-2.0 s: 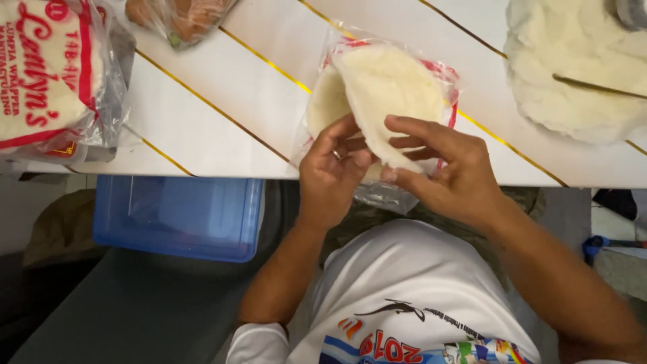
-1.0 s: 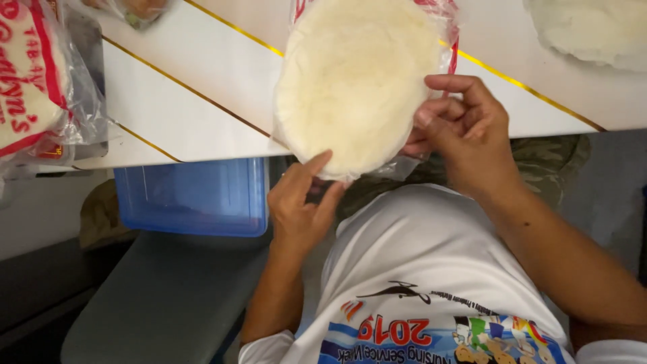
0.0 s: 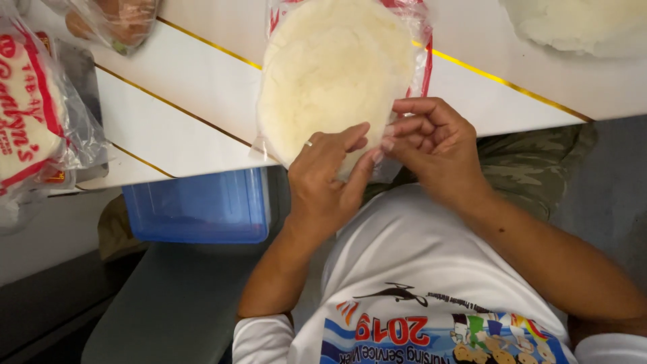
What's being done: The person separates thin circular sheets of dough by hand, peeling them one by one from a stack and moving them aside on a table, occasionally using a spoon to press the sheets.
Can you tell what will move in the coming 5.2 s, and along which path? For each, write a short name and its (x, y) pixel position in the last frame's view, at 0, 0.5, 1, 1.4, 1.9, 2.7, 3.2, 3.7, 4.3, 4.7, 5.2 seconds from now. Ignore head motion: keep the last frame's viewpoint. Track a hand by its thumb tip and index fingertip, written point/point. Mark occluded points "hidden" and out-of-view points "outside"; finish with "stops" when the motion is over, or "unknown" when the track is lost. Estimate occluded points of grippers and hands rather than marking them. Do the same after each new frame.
stack of round dough wrappers: (327, 93) (331, 93) (331, 94) (331, 93) (331, 92) (334, 85) (348, 81) (361, 97) (359, 100) (356, 101) (350, 101)
thin translucent dough sheet: hidden hidden (330, 90) (327, 88) (326, 85) (332, 78) (338, 62) (342, 61) (342, 61) (338, 58) (335, 50)
left hand: (376, 150)/(365, 127) (365, 141)/(356, 116) (353, 135)/(342, 114) (356, 138)/(345, 115) (360, 133)/(354, 101) (363, 117)/(350, 98) (370, 73)/(349, 94) (357, 73)/(341, 90) (356, 72)/(341, 91) (347, 71)/(336, 82) (332, 68)/(326, 75)
right hand: (386, 144)/(395, 110) (385, 142)/(399, 115) (401, 132)/(409, 105) (381, 132)/(403, 91) (382, 128)/(409, 87) (375, 93)/(396, 62) (378, 65)/(400, 39) (379, 68)/(398, 44) (359, 76)/(385, 49) (365, 93)/(381, 62) (368, 89)/(383, 67)

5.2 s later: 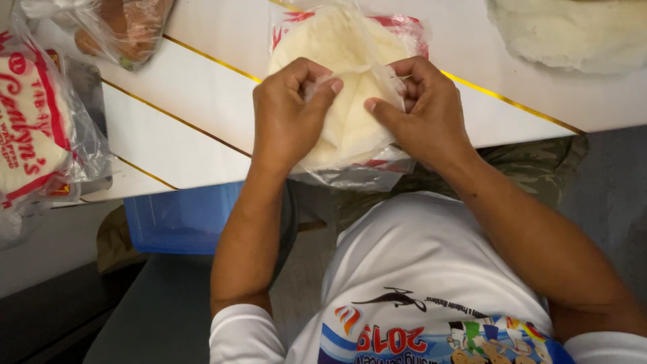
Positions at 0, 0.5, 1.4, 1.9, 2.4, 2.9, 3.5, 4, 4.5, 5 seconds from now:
thin translucent dough sheet: (338, 66) (334, 80) (331, 75) (351, 60) stops
left hand: (335, 83)/(329, 89) (341, 120)/(321, 138) (324, 102)/(296, 110) (357, 63)/(339, 77) (344, 66)/(332, 77) (349, 72)/(332, 81) (344, 77)/(332, 69) (355, 69)/(334, 74) (338, 67)/(327, 74) (349, 80)/(340, 84)
right hand: (369, 102)/(383, 81) (356, 132)/(392, 66) (359, 133)/(389, 66) (372, 79)/(377, 69) (375, 83)/(383, 78) (372, 70)/(378, 77) (371, 77)/(380, 85) (365, 68)/(375, 81) (371, 68)/(377, 76) (371, 74)/(381, 75)

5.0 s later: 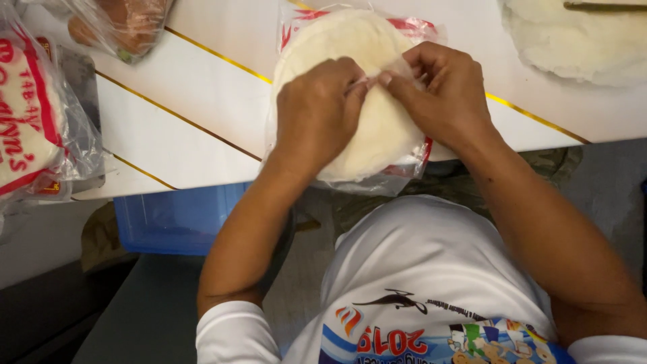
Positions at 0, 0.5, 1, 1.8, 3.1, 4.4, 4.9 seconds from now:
stack of round dough wrappers: (372, 116) (370, 117) (366, 115) (374, 109) (366, 99) stops
left hand: (364, 83)/(354, 87) (355, 71)/(342, 83) (347, 69)/(338, 89) (345, 94)/(318, 103) (343, 107)/(331, 109) (332, 91)/(320, 91) (333, 90)/(305, 96)
right hand: (385, 78)/(395, 79) (391, 71)/(401, 84) (393, 68)/(407, 87) (383, 116)/(420, 39) (362, 127)/(361, 119) (342, 160)/(339, 139) (342, 160)/(342, 139)

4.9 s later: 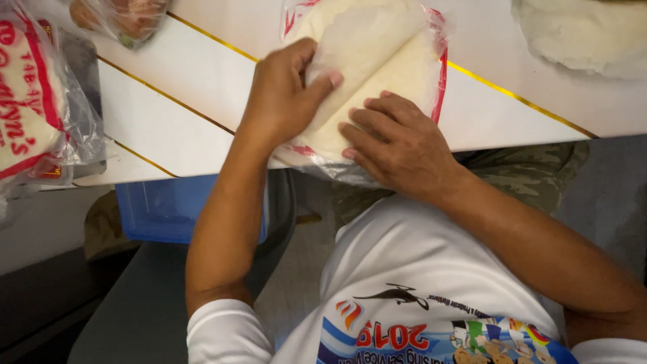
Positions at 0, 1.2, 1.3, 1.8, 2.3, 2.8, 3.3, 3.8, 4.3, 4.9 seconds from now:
thin translucent dough sheet: (362, 47) (364, 43) (367, 41) (371, 35) (365, 35) (366, 31) (361, 25) (356, 25) (358, 28) (359, 29)
left hand: (336, 77)/(308, 82) (328, 83)/(312, 55) (330, 85)/(321, 61) (347, 60)/(316, 63) (341, 45)/(305, 50) (356, 65)/(324, 63) (342, 40)/(318, 48) (341, 31)/(338, 14) (336, 84)/(315, 74) (331, 57)/(301, 39)
right hand: (344, 149)/(344, 127) (334, 153)/(331, 128) (332, 158)/(331, 126) (334, 151)/(341, 107) (336, 155)/(340, 106) (349, 131)/(363, 84) (355, 123)/(367, 77) (352, 123)/(364, 78) (308, 147)/(311, 99) (306, 145)/(306, 106)

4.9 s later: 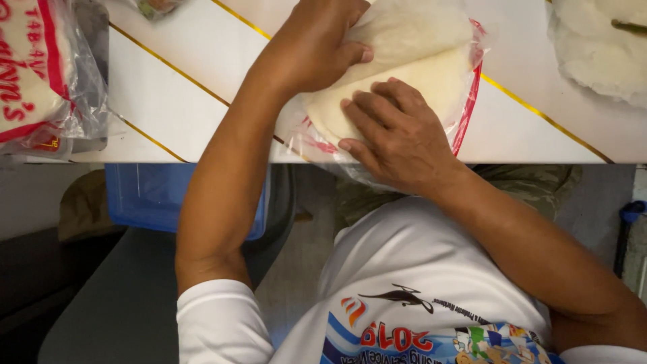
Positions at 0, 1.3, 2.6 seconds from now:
thin translucent dough sheet: (402, 30) (410, 34) (355, 47)
left hand: (367, 55)/(343, 32) (376, 44)/(354, 30) (382, 135)/(372, 119)
right hand: (340, 142)/(343, 102) (347, 132)/(357, 90) (376, 48)/(393, 29)

